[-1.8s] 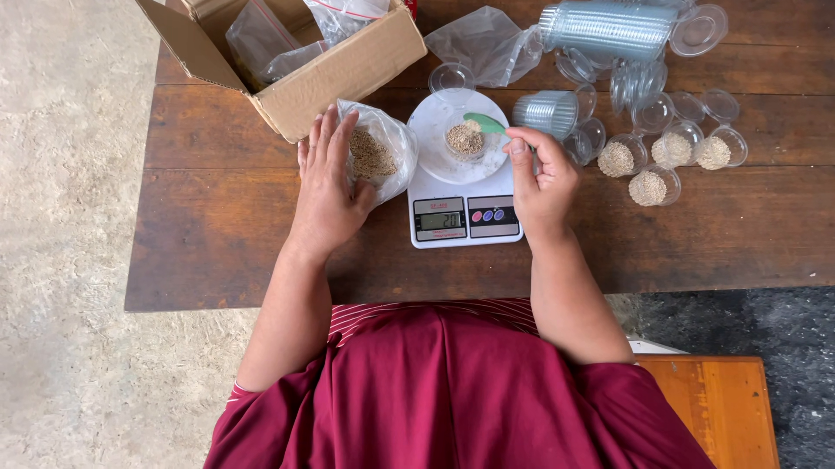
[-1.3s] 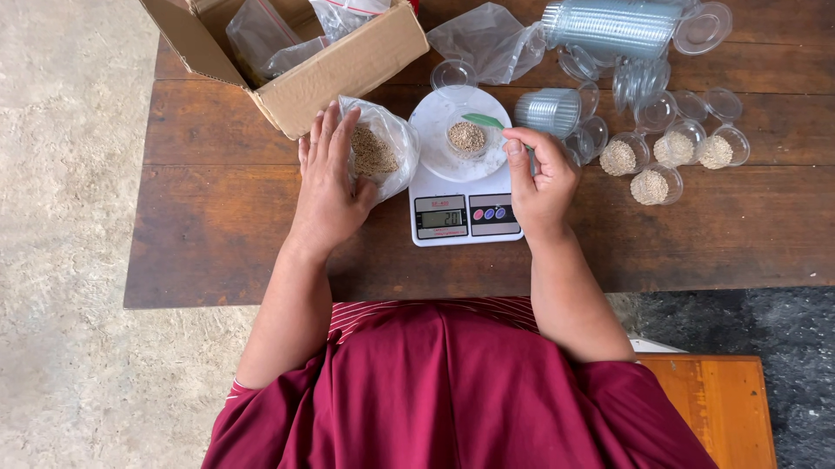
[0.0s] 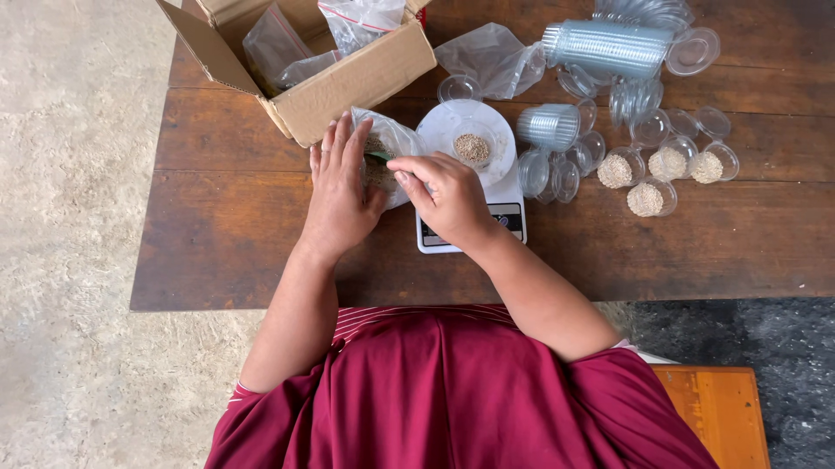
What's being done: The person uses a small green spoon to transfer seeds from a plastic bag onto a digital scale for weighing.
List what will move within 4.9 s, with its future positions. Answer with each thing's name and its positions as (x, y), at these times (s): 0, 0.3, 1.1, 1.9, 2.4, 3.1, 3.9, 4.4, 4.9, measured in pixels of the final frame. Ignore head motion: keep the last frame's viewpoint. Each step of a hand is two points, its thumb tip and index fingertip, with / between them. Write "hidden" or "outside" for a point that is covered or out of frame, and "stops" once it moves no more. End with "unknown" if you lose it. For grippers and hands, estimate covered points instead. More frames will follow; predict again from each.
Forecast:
small green plastic spoon: (380, 158) (392, 167) (445, 144) (502, 141) (501, 142) (494, 144) (495, 137) (385, 168) (389, 168)
right hand: (398, 172)/(388, 164) (413, 168)/(401, 163) (497, 140)/(484, 131) (536, 142)/(526, 136) (531, 146)/(519, 142) (520, 149)/(511, 146) (523, 154)/(513, 146) (407, 174)/(396, 168) (412, 163)/(402, 161)

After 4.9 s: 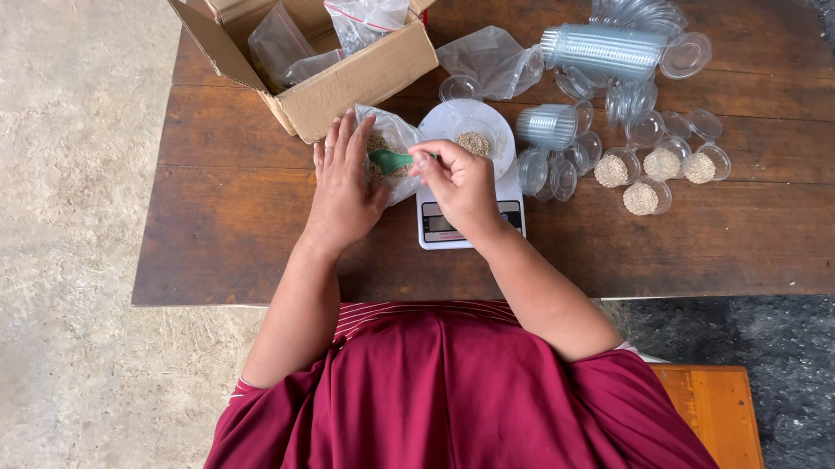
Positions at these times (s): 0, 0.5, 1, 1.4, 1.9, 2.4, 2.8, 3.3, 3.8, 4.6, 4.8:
small green plastic spoon: (395, 160) (422, 149) (501, 136) (495, 138) (496, 137) (410, 154) (385, 144) (397, 153) (401, 151) (498, 139) (498, 138)
right hand: (418, 156)/(407, 154) (470, 139)/(455, 135) (538, 141)/(527, 135) (520, 152)/(511, 147) (519, 154)/(510, 150) (438, 165)/(430, 156) (400, 161)/(388, 152) (418, 152)/(406, 148) (432, 151)/(421, 145) (530, 139)/(520, 135) (526, 141)/(517, 138)

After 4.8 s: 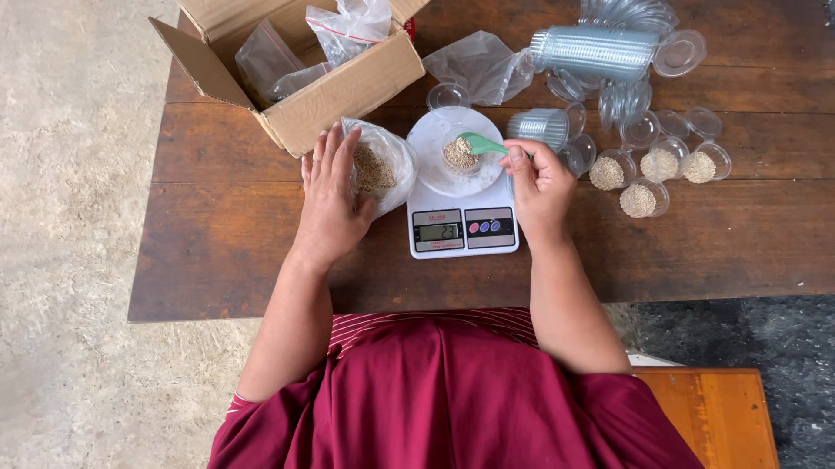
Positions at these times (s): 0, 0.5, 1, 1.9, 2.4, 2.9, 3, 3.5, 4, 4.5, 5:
small green plastic spoon: (485, 145) (484, 147) (485, 144) (486, 141) (385, 167) (372, 171) (378, 171) (396, 161) (485, 139) (481, 149) (481, 149)
right hand: (514, 147)/(504, 144) (513, 149)/(503, 147) (523, 144)/(510, 142) (517, 151)/(506, 147) (409, 172)/(398, 165) (388, 172)/(379, 169) (396, 169)/(385, 165) (437, 148)/(426, 146) (531, 135)/(519, 133) (514, 147)/(505, 147) (510, 151)/(499, 157)

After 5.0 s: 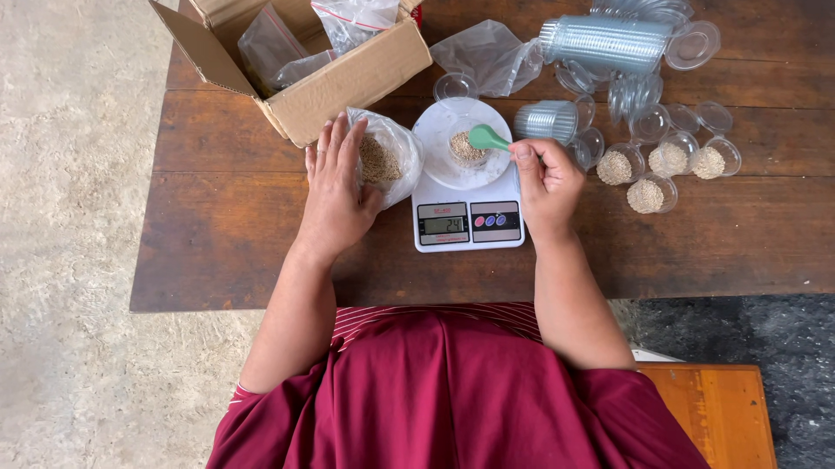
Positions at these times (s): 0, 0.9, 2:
small green plastic spoon: (492, 139) (373, 146) (382, 158)
right hand: (522, 143)/(510, 149) (394, 157)/(383, 150) (402, 159)/(393, 153)

